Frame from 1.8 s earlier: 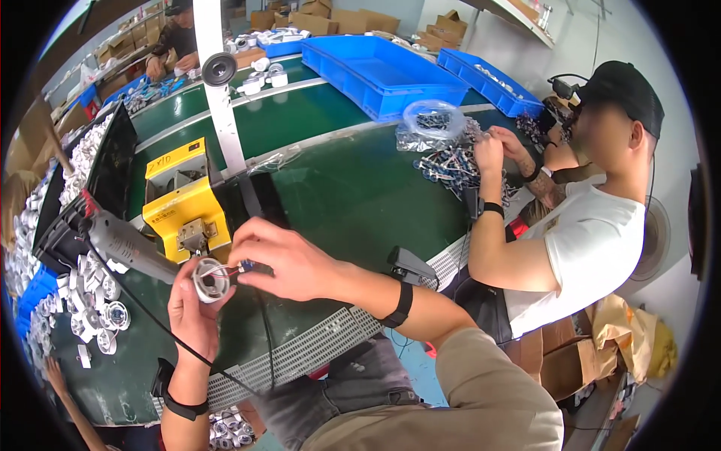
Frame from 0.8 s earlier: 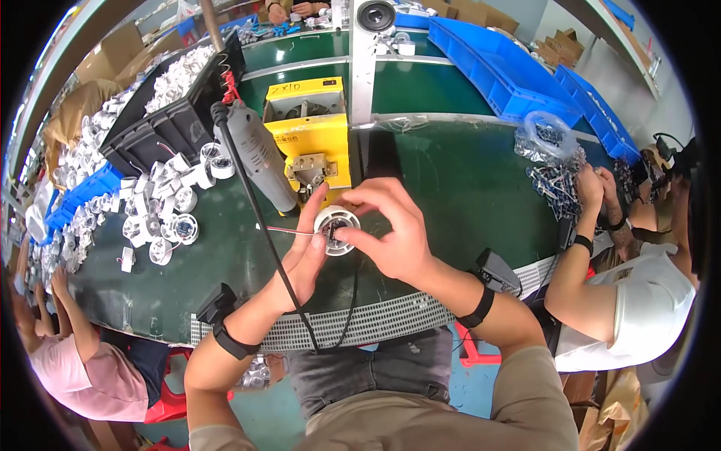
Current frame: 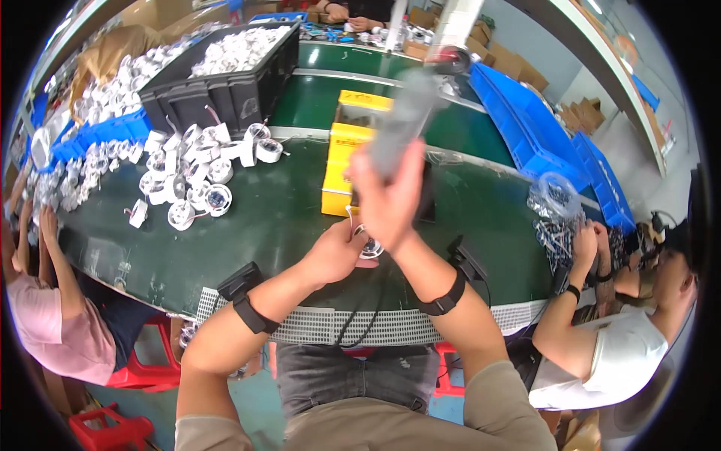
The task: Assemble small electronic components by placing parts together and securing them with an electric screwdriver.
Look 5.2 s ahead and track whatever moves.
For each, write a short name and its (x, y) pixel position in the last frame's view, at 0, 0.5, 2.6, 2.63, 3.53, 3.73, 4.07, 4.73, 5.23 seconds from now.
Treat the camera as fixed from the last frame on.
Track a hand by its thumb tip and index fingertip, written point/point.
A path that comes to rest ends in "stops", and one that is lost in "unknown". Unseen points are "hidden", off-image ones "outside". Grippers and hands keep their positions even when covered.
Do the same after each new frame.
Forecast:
grey electric screwdriver: (399, 126) (440, 124) (427, 157) (427, 156) (349, 151) (342, 141) (314, 139) (285, 146) (256, 174)
round white plastic housing: (367, 241) (367, 232) (363, 231) (364, 231) (304, 225) (218, 156) hidden hidden hidden
left hand: (370, 235)/(379, 227) (364, 224)/(374, 222) (362, 222)/(370, 221) (362, 222)/(370, 222) (306, 212)/(311, 212) (233, 171)/(215, 147) (238, 175)/(221, 147) (232, 153)/(217, 132) (243, 158)/(234, 126)
right hand: (360, 153)/(383, 126) (412, 126)/(426, 105) (395, 171)/(403, 148) (394, 171)/(402, 148) (351, 185)/(390, 150) (349, 176)/(385, 146) (336, 175)/(370, 143) (320, 188)/(343, 159) (299, 213)/(330, 162)

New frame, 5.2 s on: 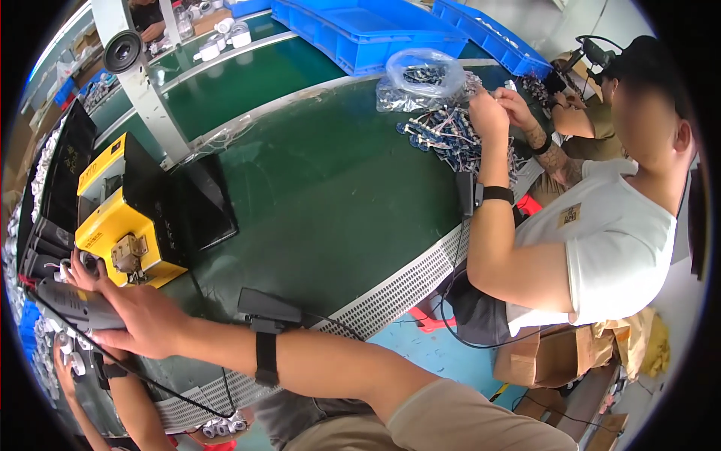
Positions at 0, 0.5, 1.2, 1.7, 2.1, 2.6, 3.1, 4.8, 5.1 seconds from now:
grey electric screwdriver: (85, 308) (84, 327) (84, 315) (90, 310) (91, 300) (91, 304) (91, 324) (108, 265) (108, 265)
left hand: (101, 263)/(78, 244) (87, 268)/(75, 256) (127, 250)/(112, 229) (134, 264)/(118, 239) (127, 293)/(107, 267) (133, 294)/(113, 267) (132, 301)/(112, 279) (130, 316)/(111, 305) (166, 342)/(166, 342)
right hand: (108, 336)/(95, 273) (113, 346)/(98, 269) (109, 351)/(91, 291) (119, 338)/(100, 283) (119, 330)/(99, 268) (116, 329)/(102, 273) (122, 344)/(97, 285) (269, 121)/(289, 91) (267, 164)/(283, 132)

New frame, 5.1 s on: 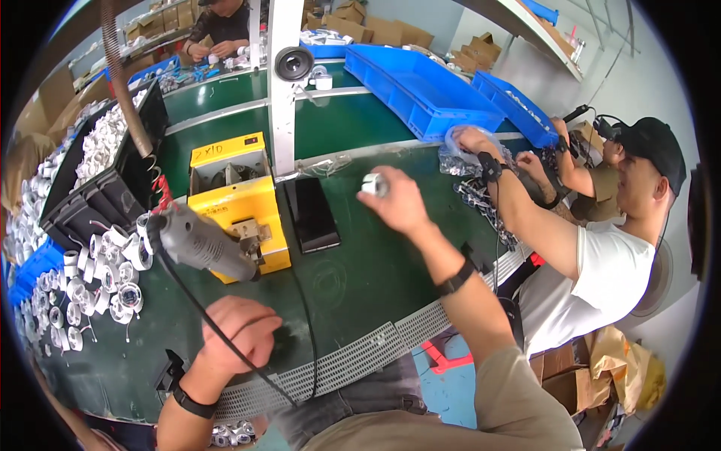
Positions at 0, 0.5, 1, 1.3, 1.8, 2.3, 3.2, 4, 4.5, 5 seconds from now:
grey electric screwdriver: (205, 242) (205, 242) (205, 242) (205, 242) (205, 242) (205, 242) (205, 242) (205, 242) (306, 146) (305, 136)
round white plastic housing: (375, 186) (308, 304) (293, 301) (271, 305) (275, 302) (274, 296) (276, 296) (269, 322) (251, 312) (250, 312)
small blue circuit board with wires: hidden hidden hidden hidden hidden (315, 286) (288, 300) (276, 321) (254, 313) (252, 313)
left hand: (264, 324)/(272, 322) (297, 338)/(277, 288) (279, 321)/(279, 292) (255, 290)/(288, 288) (257, 283)/(288, 285) (251, 292)/(268, 278) (280, 309)/(280, 265) (281, 315)/(283, 294) (266, 302)/(268, 289) (266, 303)/(270, 291)
right hand: (363, 196)/(376, 174) (302, 304)/(293, 258) (305, 296)/(300, 307) (308, 311)/(317, 311) (302, 303)/(311, 302) (305, 301)/(301, 279) (305, 306)/(302, 292) (272, 288)/(270, 235) (243, 181)/(263, 130) (234, 185)/(245, 154)

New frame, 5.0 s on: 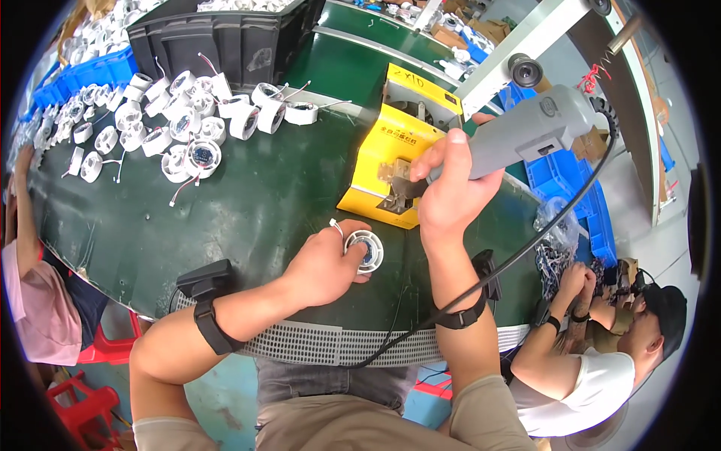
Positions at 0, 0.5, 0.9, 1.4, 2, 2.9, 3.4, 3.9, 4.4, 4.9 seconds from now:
grey electric screwdriver: (513, 139) (496, 194) (484, 191) (429, 169) (302, 137) stops
round white plastic housing: (363, 251) (361, 247) (360, 248) (348, 251) hidden hidden hidden (233, 149) stops
small blue circuit board with wires: (364, 254) (362, 249) (362, 250) hidden hidden hidden hidden (233, 149) stops
round white plastic housing: hidden hidden hidden (535, 218) (507, 204) (377, 254) (396, 270) (381, 262) (393, 251) (400, 255)
small blue circuit board with wires: hidden hidden hidden hidden hidden hidden (417, 286) (392, 297) (419, 260) (385, 263)
left hand: (362, 248)/(366, 238) (361, 238)/(365, 235) (361, 238)/(365, 237) (354, 236)/(356, 231) (221, 157)/(219, 129) (326, 257)/(328, 217) (362, 236)/(380, 239) (361, 216)/(372, 245) (361, 239)/(380, 230) (375, 249)/(383, 214)
right hand: (456, 132)/(472, 114) (433, 196)/(451, 157) (419, 201)/(435, 164) (385, 218)/(397, 169) (496, 198)/(510, 208) (375, 256)/(366, 250) (405, 261)/(397, 253) (387, 278)/(392, 278) (406, 269)/(415, 252) (389, 272)/(390, 260)

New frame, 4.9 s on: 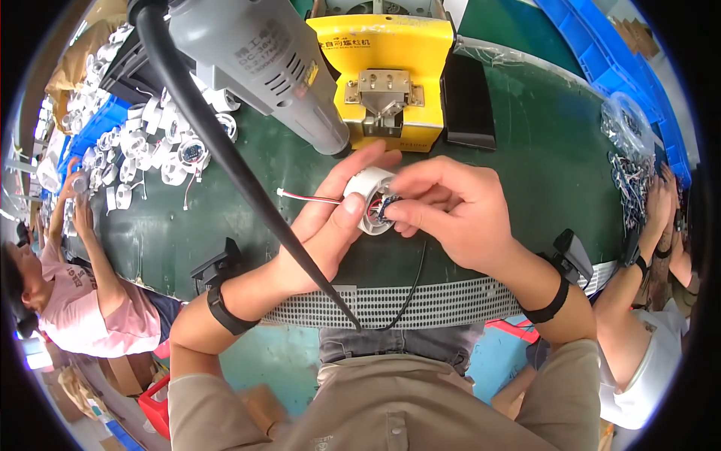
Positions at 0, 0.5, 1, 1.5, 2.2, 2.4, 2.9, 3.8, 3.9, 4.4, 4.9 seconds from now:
grey electric screwdriver: (270, 68) (270, 68) (270, 68) outside (473, 10) (448, 56) (414, 85) (392, 69) (361, 79) (290, 68) (290, 68)
small blue circuit board with wires: (386, 206) (387, 212) (380, 201) (387, 198) (382, 189) (380, 190) (378, 191) hidden hidden hidden hidden
round white plastic housing: hidden hidden hidden hidden hidden hidden hidden hidden hidden (611, 141) (576, 170)
small blue circuit board with wires: hidden hidden hidden hidden hidden hidden hidden hidden hidden (598, 128) (599, 169)
left hand: (357, 195)/(377, 145) (366, 210)/(370, 141) (377, 198)/(389, 172) (380, 191)/(389, 173) (375, 184)/(387, 166) (373, 181)/(387, 169) (372, 178)/(387, 173) (262, 158)/(246, 121) (264, 154)/(252, 128) (252, 133)/(247, 131) (328, 183)/(326, 176)
right hand: (394, 217)/(393, 201) (392, 215)/(407, 173) (361, 151)/(395, 47) outside (431, 15)/outside (428, 69)/(429, 10) (375, 114)/(396, 41) (353, 137)/(382, 83) (337, 146)/(369, 82) (524, 54)/(553, 48) (561, 128)/(573, 113)

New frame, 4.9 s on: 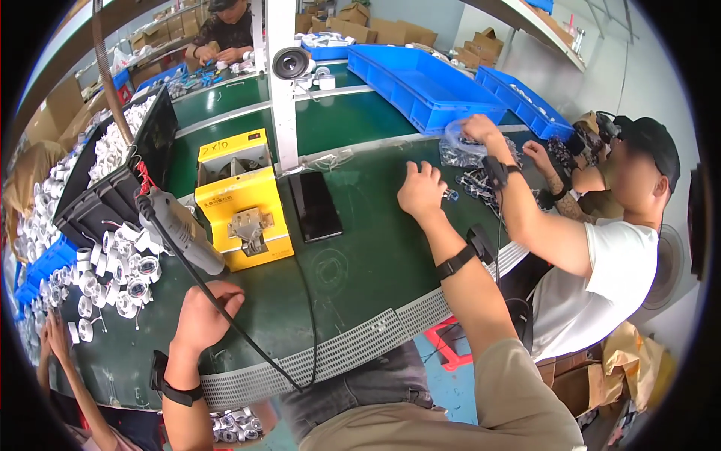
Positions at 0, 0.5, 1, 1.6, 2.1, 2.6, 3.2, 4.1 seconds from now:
round white plastic housing: (378, 217) (303, 285) (274, 311) (271, 334) (275, 302) (285, 301) (310, 313) (261, 311)
small blue circuit board with wires: (451, 195) (403, 236) (319, 301) (301, 391) (272, 361) hidden hidden hidden
small blue circuit board with wires: hidden hidden hidden hidden (363, 270) (339, 285) (310, 302) hidden
left hand: (237, 296)/(235, 292) (287, 304)/(307, 286) (292, 327)/(298, 284) (265, 349)/(305, 313) (267, 307)/(282, 292) (237, 292)/(265, 274) (266, 310)/(275, 294) (260, 291)/(286, 287)
right hand: (407, 185)/(413, 168) (313, 327)/(295, 319) (322, 301)/(315, 291) (316, 316)/(299, 302) (358, 273)/(356, 279) (299, 327)/(296, 292) (293, 299)/(289, 297) (301, 315)/(304, 316)

